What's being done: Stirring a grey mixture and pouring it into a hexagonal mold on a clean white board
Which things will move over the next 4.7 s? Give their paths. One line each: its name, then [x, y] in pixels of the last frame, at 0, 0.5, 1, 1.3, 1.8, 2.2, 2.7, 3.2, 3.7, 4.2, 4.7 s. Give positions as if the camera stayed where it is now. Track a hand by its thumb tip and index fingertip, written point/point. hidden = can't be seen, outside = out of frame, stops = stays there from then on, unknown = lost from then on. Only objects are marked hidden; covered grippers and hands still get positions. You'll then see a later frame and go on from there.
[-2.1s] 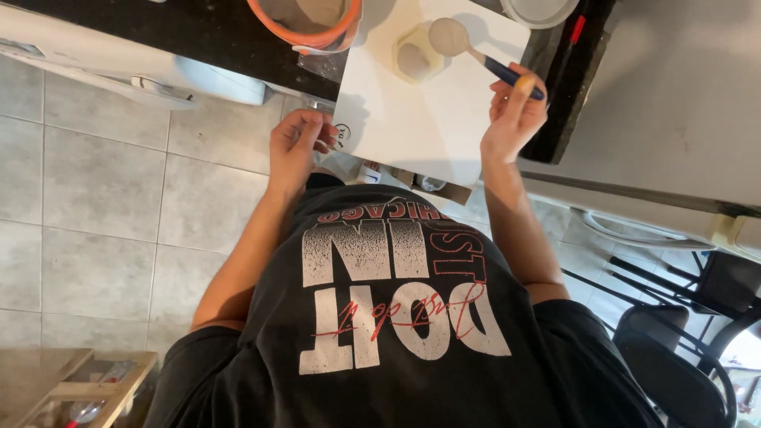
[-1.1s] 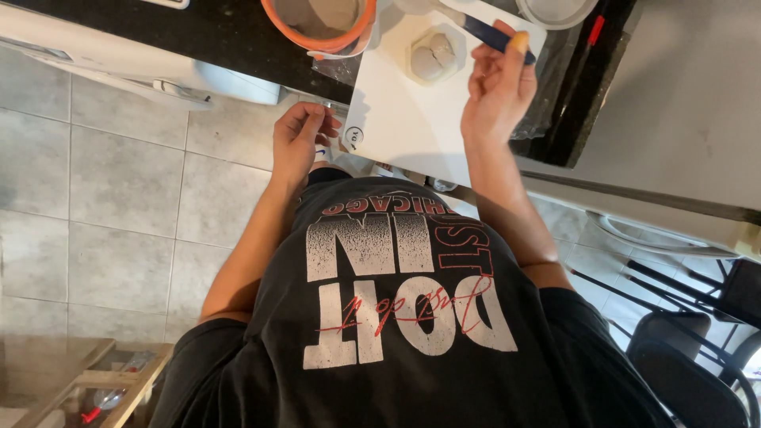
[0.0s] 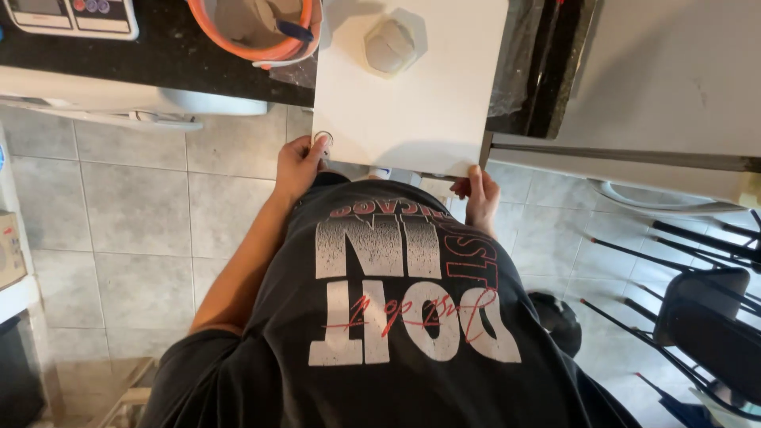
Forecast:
hexagonal silicone mold: [390, 46] [391, 55] [390, 59] [388, 73] [386, 64] [410, 64] [437, 49] [404, 80] [398, 81] [397, 77] [396, 75]
left hand: [328, 143]/[325, 160] [329, 143]/[326, 166] [371, 96]/[350, 42] [373, 94]/[370, 50] [371, 91]/[371, 52] [393, 95]/[386, 40] [402, 85]/[405, 22] [395, 108]/[383, 62] [387, 104]/[377, 63] [389, 100]/[377, 59] [362, 87]/[369, 48]
right hand: [473, 169]/[460, 183] [470, 169]/[455, 187] [406, 97]/[421, 40] [400, 95]/[404, 54] [405, 96]/[406, 58] [419, 97]/[433, 51] [439, 94]/[465, 36] [407, 107]/[422, 68] [406, 106]/[415, 63] [406, 102]/[421, 80] [391, 119]/[418, 102]

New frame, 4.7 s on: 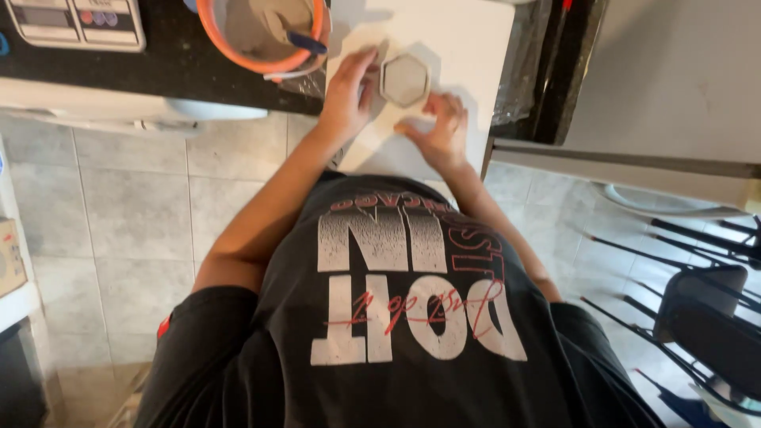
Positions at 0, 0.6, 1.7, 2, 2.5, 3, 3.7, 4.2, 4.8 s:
blue-handled spoon: [294, 37] [294, 37] [294, 37] [294, 37] [294, 37] [294, 37] [293, 16] [175, 34] [147, 72]
hexagonal silicone mold: [404, 81] [404, 86] [409, 86] [443, 82] [447, 67] [238, 104] [151, 69] [186, 9] [177, 5]
left hand: [369, 93]/[377, 54] [392, 104]/[390, 61] [406, 121]/[390, 66] [391, 109]/[413, 88] [417, 115]/[424, 102] [187, 117]/[213, 89] [107, 77]/[119, 54] [140, 12]/outside [124, 4]/outside
right hand: [398, 125]/[426, 107] [402, 115]/[425, 76] [403, 116]/[427, 76] [454, 135]/[463, 64] [459, 133]/[470, 53] [375, 104]/[404, 4] outside [280, 85]/[282, 56] [234, 141]/[243, 109]

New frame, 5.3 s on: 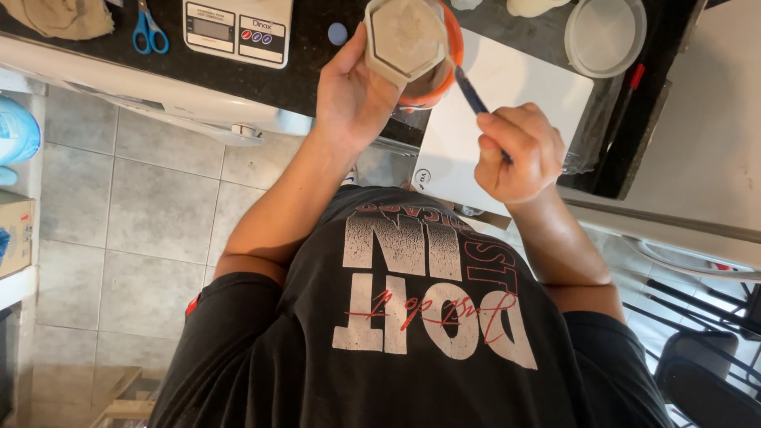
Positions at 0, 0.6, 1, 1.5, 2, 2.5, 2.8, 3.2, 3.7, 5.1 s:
blue-handled spoon: [461, 78] [540, 60] [454, 53] hidden hidden hidden hidden hidden hidden hidden
hexagonal silicone mold: [405, 37] [404, 35] [407, 68] [514, 161] [501, 128] [510, 125] [502, 123] [500, 123] [511, 117] [506, 116]
left hand: [363, 31]/[387, 18] [365, 28]/[388, 12] [370, 60]/[396, 42] [487, 192]/[504, 132] [491, 157]/[497, 107] [499, 154]/[501, 106] [486, 142]/[492, 109] [492, 147]/[489, 106] [502, 141]/[500, 105] [501, 136]/[499, 101]
right hand: [481, 148]/[483, 124] [607, 120]/[593, 103] [481, 49]/[474, 43] [507, 196]/[538, 143] [503, 155]/[525, 124] [508, 149]/[531, 122] [505, 153]/[523, 138] [499, 147]/[525, 112] [504, 141]/[529, 116] [496, 138]/[524, 127]

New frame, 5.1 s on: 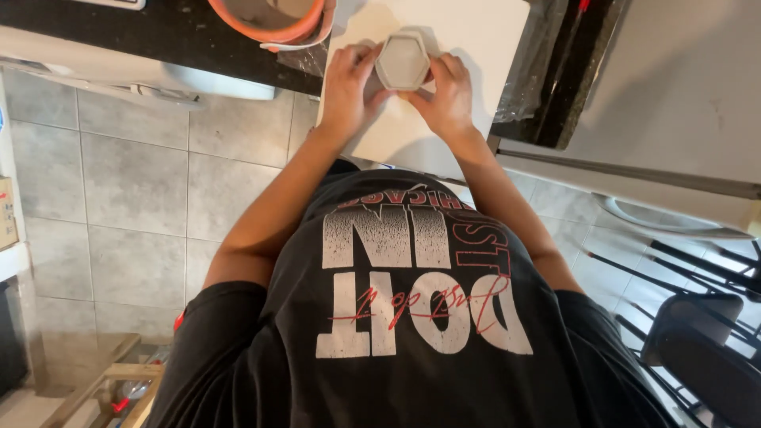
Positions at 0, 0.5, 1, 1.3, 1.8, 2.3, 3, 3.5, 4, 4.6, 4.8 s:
hexagonal silicone mold: [402, 62] [454, 37] outside [495, 15] outside outside outside outside outside outside outside
left hand: [398, 87]/[384, 43] [403, 54]/[412, 41] outside [430, 0]/outside [419, 36]/outside [424, 23]/outside [423, 38]/outside [413, 26]/outside [419, 39]/outside [420, 52]/outside [416, 34]/outside
right hand: [401, 91]/[427, 75] [441, 106]/[500, 21] [478, 81]/outside [460, 95]/outside [446, 107]/outside [461, 105]/outside [455, 100]/outside [455, 84]/outside [435, 101]/outside [434, 109]/outside [436, 100]/outside

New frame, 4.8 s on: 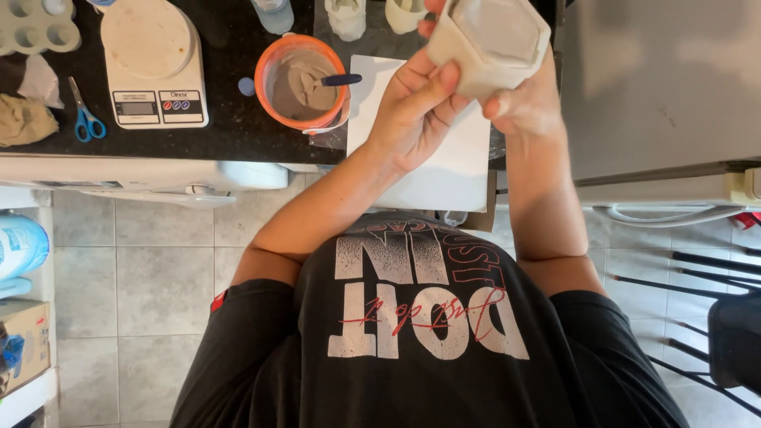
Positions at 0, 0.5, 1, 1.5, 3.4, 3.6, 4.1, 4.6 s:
blue-handled spoon: [326, 81] [326, 81] [326, 81] [326, 81] [326, 81] [326, 81] [323, 92] [367, 79]
hexagonal silicone mold: [490, 40] [493, 43] [433, 138] [426, 127] stops
left hand: [448, 79]/[465, 36] [461, 76]/[476, 44] [424, 162]/[414, 123] [403, 155]/[393, 120] [110, 46]/[95, 32] [197, 113]/[195, 118] [309, 132]/[278, 113] [314, 154]/[294, 137]
right hand: [480, 108]/outside [486, 119]/outside [419, 157]/[441, 112] [503, 88]/[506, 80] [487, 141]/[484, 143] [448, 135]/[448, 128] [339, 80]/[335, 82] [420, 65]/[403, 66]

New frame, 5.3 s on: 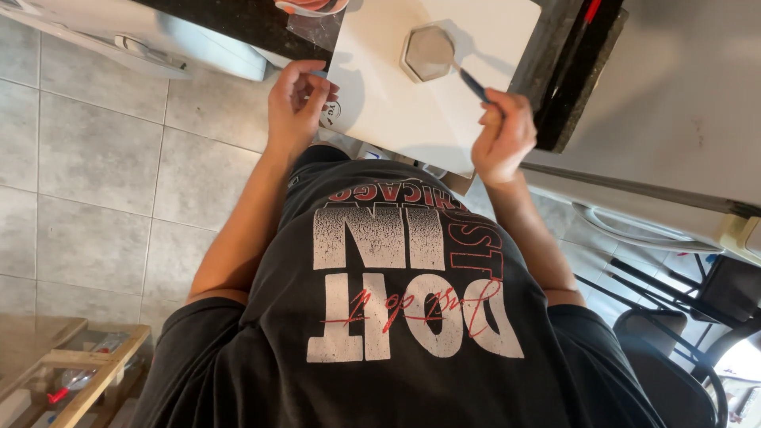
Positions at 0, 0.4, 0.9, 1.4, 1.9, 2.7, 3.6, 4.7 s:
blue-handled spoon: [465, 76] [460, 79] [495, 28] outside stops
hexagonal silicone mold: [427, 55] [427, 55] [427, 55] [427, 55] [427, 55] [429, 46] [434, 41] [428, 41]
white square board: [426, 71] [426, 71] [426, 71] [426, 71] [429, 61] [429, 62] [432, 54] [432, 54]
left hand: [324, 85]/[326, 69] [332, 79]/[334, 71] [294, 59]/[299, 54] [316, 93]/[311, 104] [335, 96]/[321, 118] [325, 93]/[317, 126] [411, 65]/[421, 15] [407, 68]/[413, 14]
right hand: [504, 105]/[494, 94] [504, 109]/[494, 96] [553, 47]/[531, 38] [407, 78]/[418, 46] [486, 155]/[461, 174] [484, 154]/[463, 167] [436, 76]/[456, 25] [431, 76]/[451, 29]

